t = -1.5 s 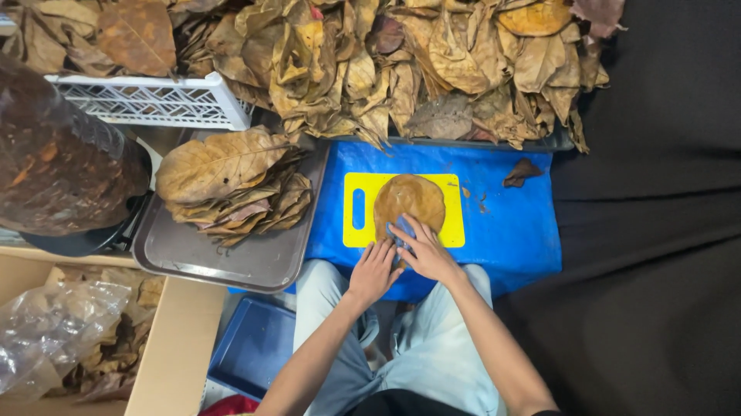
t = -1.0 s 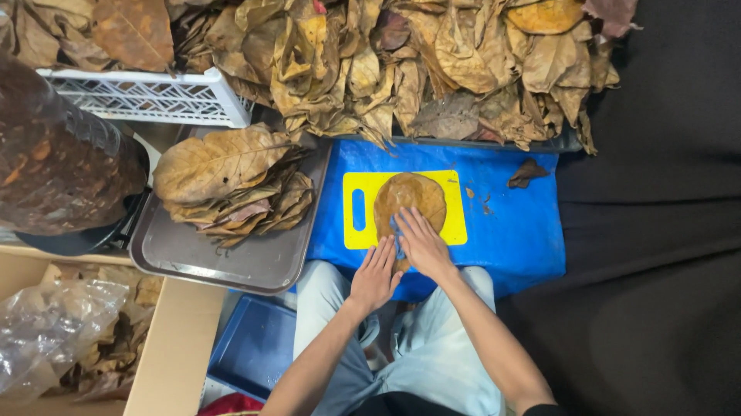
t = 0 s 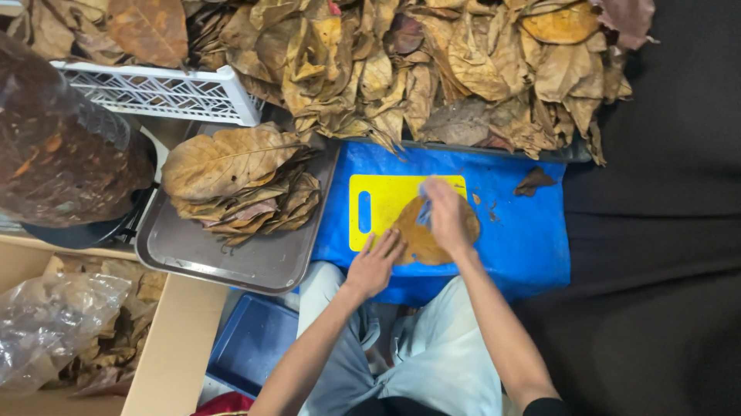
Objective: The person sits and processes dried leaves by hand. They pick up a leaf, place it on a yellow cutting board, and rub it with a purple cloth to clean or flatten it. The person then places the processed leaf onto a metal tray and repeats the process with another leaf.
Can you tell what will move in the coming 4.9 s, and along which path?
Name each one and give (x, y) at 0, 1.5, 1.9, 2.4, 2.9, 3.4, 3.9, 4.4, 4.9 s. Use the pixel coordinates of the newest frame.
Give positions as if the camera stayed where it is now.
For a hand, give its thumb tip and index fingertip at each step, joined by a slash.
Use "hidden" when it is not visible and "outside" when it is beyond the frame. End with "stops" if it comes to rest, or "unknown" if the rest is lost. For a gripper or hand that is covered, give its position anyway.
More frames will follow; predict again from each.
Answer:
large golden-brown dried leaf: (433, 229) (423, 216) (420, 213) (412, 216) (408, 224) (419, 227) (416, 232) (414, 227) (422, 231)
purple-blue cloth: (428, 208) (413, 225) (404, 229) (415, 191) (426, 215) (396, 226) (399, 204) (435, 192) (391, 224)
left hand: (390, 264)/(405, 242) (377, 260)/(385, 245) (400, 251)/(396, 225) (398, 253)/(397, 227) (403, 258)/(406, 239) (408, 257)/(403, 247) (407, 262)/(411, 236) (417, 260)/(413, 239) (402, 255)/(392, 229)
right hand: (434, 200)/(423, 183) (417, 223)/(403, 211) (403, 231)/(392, 214) (416, 189)/(410, 170) (427, 210)/(419, 202) (397, 218)/(384, 213) (397, 206)/(384, 196) (439, 183)/(429, 167) (391, 224)/(380, 212)

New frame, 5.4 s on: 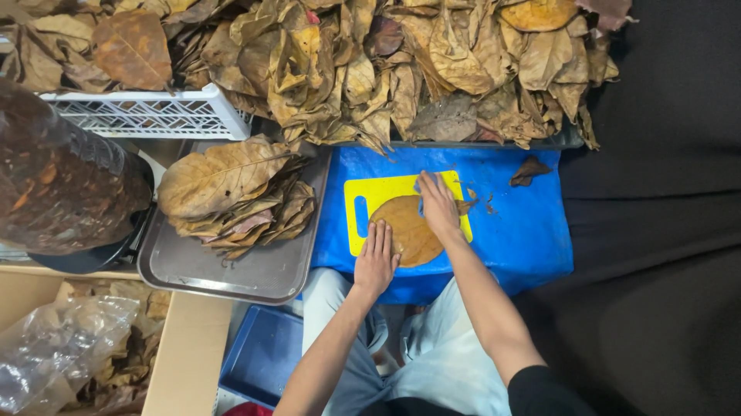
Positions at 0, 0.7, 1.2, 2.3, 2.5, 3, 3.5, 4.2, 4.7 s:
purple-blue cloth: (424, 194) (411, 233) (407, 220) (399, 224) (395, 212) (418, 203) (406, 226) (424, 198) (385, 221)
left hand: (400, 253)/(391, 226) (410, 267)/(408, 241) (406, 273)/(407, 242) (405, 273)/(404, 245) (405, 273)/(406, 242) (413, 261)/(410, 243) (407, 256)/(401, 231) (414, 249)/(404, 227) (398, 245)/(390, 226)
right hand: (425, 196)/(417, 178) (412, 226)/(404, 211) (406, 226)/(395, 209) (396, 225)/(385, 210) (394, 209)/(380, 194) (425, 199)/(414, 179) (407, 229)/(394, 214) (431, 195)/(421, 177) (393, 223)/(381, 209)

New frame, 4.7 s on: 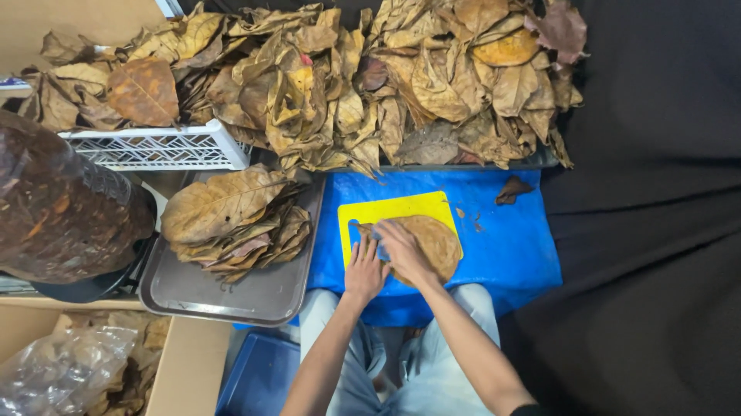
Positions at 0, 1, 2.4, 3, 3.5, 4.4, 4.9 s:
large golden-brown dried leaf: (417, 248) (410, 256) (374, 225) (392, 240) stops
purple-blue cloth: (377, 240) (428, 211) (395, 237) (401, 243) (368, 260) (427, 208) (451, 228)
left hand: (391, 264)/(383, 246) (396, 265)/(381, 240) (366, 283)/(391, 269) (385, 275)/(387, 252) (378, 292)/(383, 276) (379, 286)/(382, 269) (398, 294)/(388, 267)
right hand: (385, 242)/(373, 229) (432, 208)/(423, 188) (398, 237)/(386, 225) (404, 242)/(391, 230) (367, 263)/(355, 257) (430, 206)/(422, 191) (399, 283)/(395, 253)

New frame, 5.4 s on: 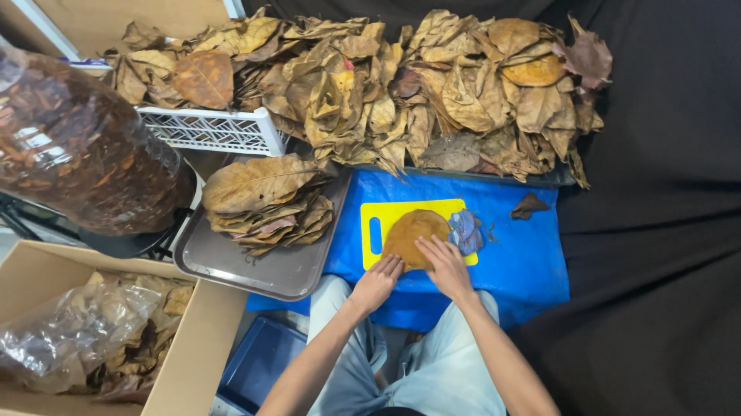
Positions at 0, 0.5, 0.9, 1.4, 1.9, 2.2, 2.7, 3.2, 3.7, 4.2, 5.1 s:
large golden-brown dried leaf: (416, 239) (363, 221) (264, 168) (266, 179) (274, 174) stops
small brown dried leaf: (515, 36) (515, 36) (515, 36) (515, 36) (515, 36) (515, 36) (500, 58) (482, 86) (428, 225) (413, 229) (413, 231)
left hand: (393, 276)/(403, 263) (325, 233)/(330, 224) (227, 182)/(233, 167) (268, 199)/(266, 193) (403, 169)/(406, 149) (453, 117)/(456, 99) (485, 72)/(505, 43) (470, 81)/(481, 54) (410, 231)/(425, 224) (409, 244)/(415, 227) (413, 250)/(418, 230)
right hand: (427, 271)/(415, 243) (381, 235)/(350, 217) (294, 186)/(258, 170) (284, 214)/(271, 190) (415, 183)/(412, 168) (484, 95)/(488, 89) (519, 53)/(522, 51) (501, 96)/(494, 89) (444, 245)/(426, 228) (406, 262)/(415, 234) (411, 275)/(416, 253)

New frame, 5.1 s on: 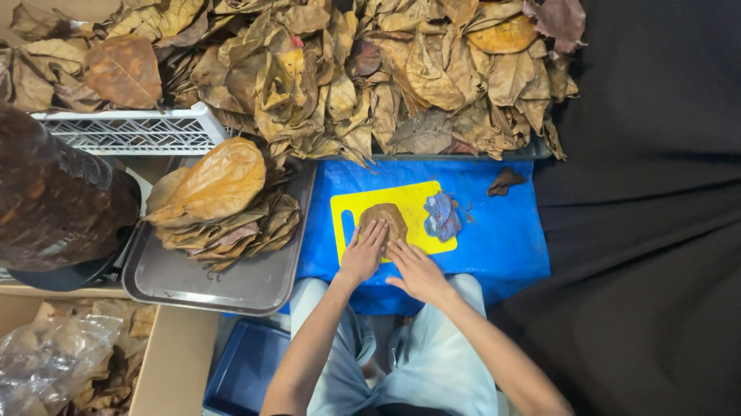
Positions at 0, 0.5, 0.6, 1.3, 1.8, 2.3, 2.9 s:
purple-blue cloth: (441, 216) (441, 216) (441, 216) (441, 216) (441, 216) (441, 216) (376, 231)
left hand: (384, 247)/(389, 225) (396, 250)/(391, 227) (397, 252)/(391, 227) (393, 252)/(395, 226) (389, 246)/(390, 221) (391, 254)/(391, 234) (390, 263)/(388, 249)
right hand: (384, 276)/(388, 250) (391, 225)/(392, 210) (393, 224)/(392, 212) (388, 215)/(391, 197) (387, 247)/(391, 220) (398, 235)/(400, 213) (381, 243)/(368, 227)

